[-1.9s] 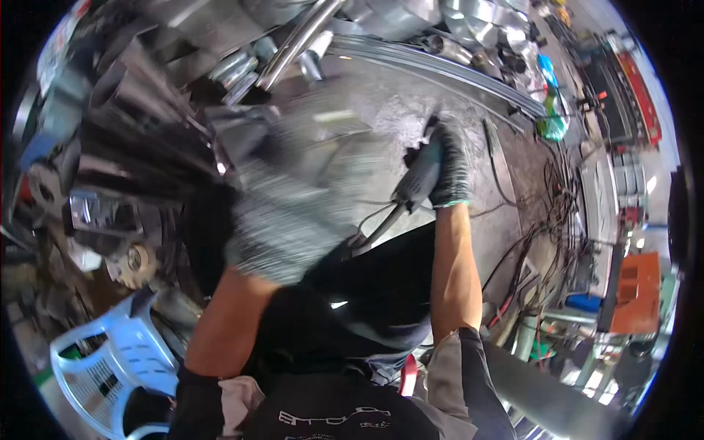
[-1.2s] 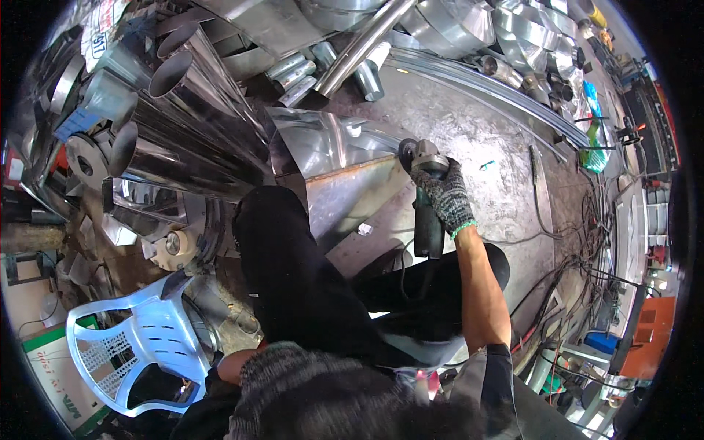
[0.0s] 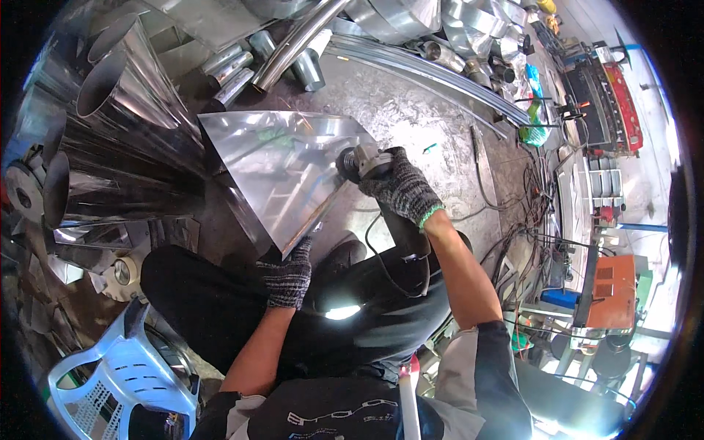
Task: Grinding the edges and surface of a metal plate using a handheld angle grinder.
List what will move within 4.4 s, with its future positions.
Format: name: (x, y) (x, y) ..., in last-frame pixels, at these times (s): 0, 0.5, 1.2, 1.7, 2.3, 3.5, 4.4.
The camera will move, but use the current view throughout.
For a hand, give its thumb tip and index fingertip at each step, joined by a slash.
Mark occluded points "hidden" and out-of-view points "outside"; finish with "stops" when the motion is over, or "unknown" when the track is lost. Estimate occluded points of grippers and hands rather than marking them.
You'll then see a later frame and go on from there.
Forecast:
tapered sheet-metal hopper: (286, 176) (294, 176) (298, 172) (306, 172) (314, 170) (289, 176) (297, 180)
black and silver angle grinder: (391, 198) (400, 182) (403, 166) (408, 174) (378, 182) (368, 184) (378, 179)
left hand: (301, 243)/(286, 239) (308, 242)/(274, 234) (306, 248)/(277, 239) (302, 243)/(286, 230) (284, 214)/(272, 210) (292, 216)/(280, 214) (287, 214)/(276, 220)
right hand: (361, 191)/(380, 159) (381, 168)/(384, 159) (388, 148)/(399, 132) (387, 152)/(412, 148) (365, 162)/(390, 156) (354, 187)/(384, 161) (365, 179)/(396, 156)

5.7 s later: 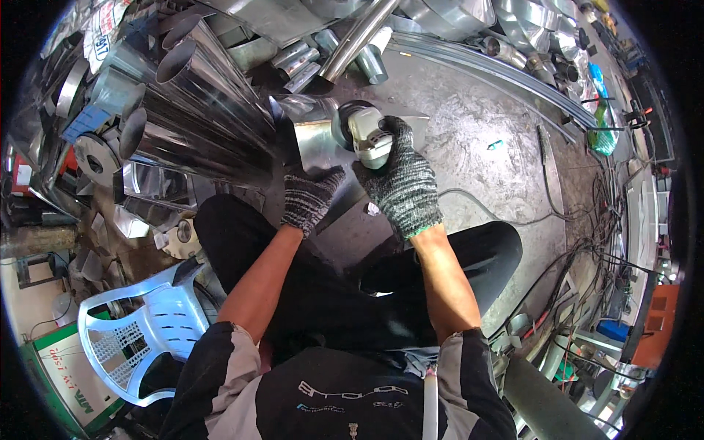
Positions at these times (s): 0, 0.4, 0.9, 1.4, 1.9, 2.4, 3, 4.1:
tapered sheet-metal hopper: (321, 143) (319, 142) (318, 142) (316, 135) (342, 146) (352, 143) (347, 141) (323, 132)
black and silver angle grinder: (374, 148) (361, 149) (364, 152) (367, 149) (428, 151) (441, 160) (433, 160) (370, 181)
left hand: (342, 176)/(332, 170) (341, 178)/(342, 173) (347, 184)/(340, 181) (331, 169)/(336, 169) (339, 175)/(328, 170) (334, 179)/(326, 177) (338, 184)/(328, 176) (342, 206)/(335, 193)
right hand: (363, 164)/(390, 120) (352, 168)/(376, 118) (352, 172)/(373, 118) (354, 165)/(380, 115) (414, 152)/(443, 131) (437, 144)/(462, 138) (420, 156)/(450, 139) (356, 200)/(380, 151)

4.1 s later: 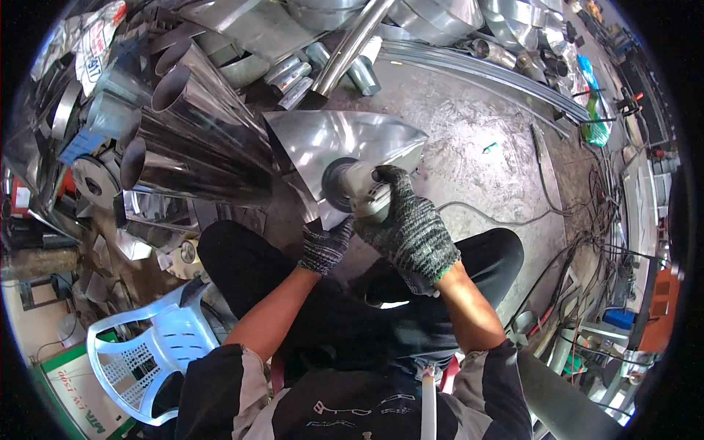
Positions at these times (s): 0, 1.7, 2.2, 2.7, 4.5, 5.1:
tapered sheet-metal hopper: (324, 152) (359, 164) (309, 161) (335, 168) (339, 164) (326, 154)
black and silver angle grinder: (374, 203) (430, 190) (389, 176) (419, 174) (417, 185) (365, 212)
left hand: (347, 223)/(339, 211) (367, 238)/(366, 229) (307, 226)/(320, 217) (338, 232)/(340, 229) (329, 220)/(342, 217) (335, 218)/(344, 217)
right hand: (362, 222)/(382, 173) (410, 196)/(421, 157) (368, 184)/(376, 167) (403, 178)/(407, 147) (398, 179)/(401, 170) (368, 230)/(379, 182)

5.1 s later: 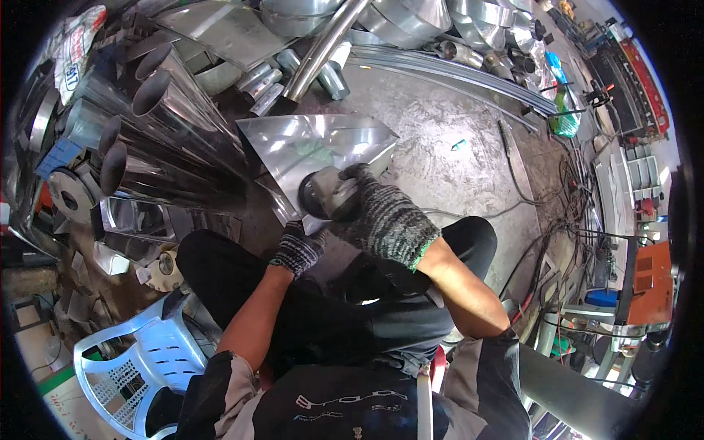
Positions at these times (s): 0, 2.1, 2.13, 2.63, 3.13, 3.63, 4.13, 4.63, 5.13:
tapered sheet-metal hopper: (308, 156) (323, 142) (320, 143) (335, 153) (334, 154) (324, 157) (311, 164) (306, 155) (306, 155)
teal angle grinder: hidden (502, 196) (501, 195) (494, 196) (471, 179) (423, 170) (371, 163) (376, 142) (370, 139)
lit cigarette: (425, 403) (425, 403) (425, 403) (425, 403) (425, 403) (425, 403) (425, 403) (414, 308) (307, 244)
left hand: (318, 219)/(326, 218) (298, 110)/(288, 116) (304, 105)/(294, 115) (288, 112)/(296, 115) (336, 200)/(318, 185) (337, 220)/(318, 206) (327, 247)/(310, 238) (250, 323)/(226, 304) (278, 265)/(223, 225)
right hand: (353, 224)/(362, 179) (525, 188)/(514, 178) (527, 194)/(517, 183) (522, 181)/(508, 176) (480, 164)/(473, 160) (425, 151)/(413, 154) (368, 133)/(357, 138) (379, 116)/(366, 124) (374, 111)/(363, 117)

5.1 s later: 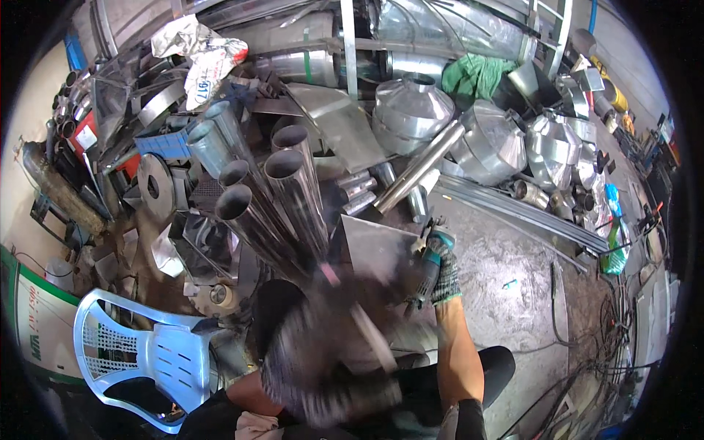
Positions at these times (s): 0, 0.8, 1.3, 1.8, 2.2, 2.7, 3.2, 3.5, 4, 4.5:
tapered sheet-metal hopper: (376, 253) (376, 253) (376, 253) (376, 253) (376, 253) (376, 253) (376, 253) (376, 253) (394, 262) (397, 266)
teal angle grinder: (429, 264) (433, 267) (430, 264) (432, 262) (433, 262) (433, 263) (437, 265) (433, 262) (479, 266) (477, 288)
lit cigarette: (363, 324) (330, 282) (325, 281) (389, 376) (416, 379) (419, 389) outside stops
left hand: (337, 331)/(308, 290) (360, 327)/(322, 259) (357, 325)/(323, 261) (375, 383)/(350, 310) (385, 400)/(371, 345) (354, 405)/(347, 354) (358, 404)/(386, 360) (346, 332)/(339, 309) (378, 306)/(372, 299) (378, 306)/(369, 296)
right hand: (437, 242)/(428, 245) (444, 241)/(429, 246) (442, 242)/(429, 245) (441, 239)/(430, 242) (446, 239)/(433, 244) (447, 239)/(433, 242) (453, 242)/(435, 242) (448, 232)/(430, 236) (475, 259)/(466, 263) (466, 286)/(470, 287)

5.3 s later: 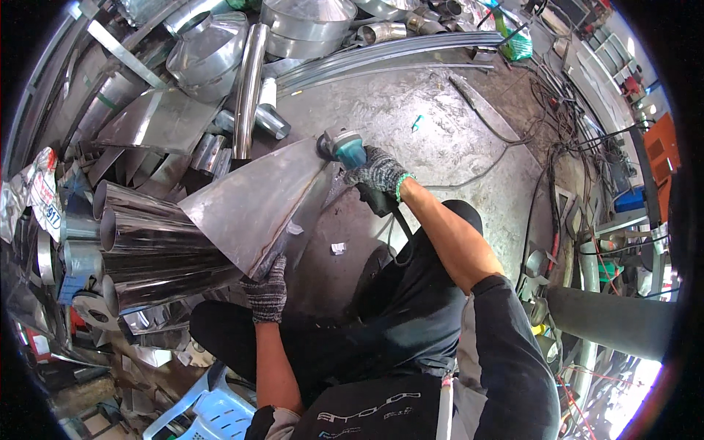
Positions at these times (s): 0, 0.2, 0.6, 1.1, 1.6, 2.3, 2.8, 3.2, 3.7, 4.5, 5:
tapered sheet-metal hopper: (262, 207) (272, 204) (263, 209) (272, 210) (269, 204) (259, 206) (253, 206) (255, 205) (249, 206) (245, 199) (252, 196)
teal angle grinder: (361, 167) (374, 165) (361, 173) (361, 161) (354, 155) (345, 171) (337, 194) (335, 202) (324, 226) (310, 252) (299, 267)
left hand: (282, 260)/(266, 253) (284, 259)/(266, 253) (286, 257)/(277, 252) (306, 256)/(290, 253) (294, 250)/(274, 243) (293, 248)/(275, 242) (291, 248)/(275, 242) (289, 249)/(272, 243) (285, 251)/(272, 250) (287, 255)/(283, 254) (288, 261)/(281, 251)
right hand: (346, 175)/(353, 171) (350, 173)/(357, 172) (348, 179)/(356, 177) (350, 167)/(355, 165) (342, 162)/(348, 163) (338, 183)/(341, 179) (329, 211)/(329, 191) (327, 226)/(329, 195) (318, 254)/(320, 212) (310, 283)/(308, 235) (304, 299)/(306, 245)

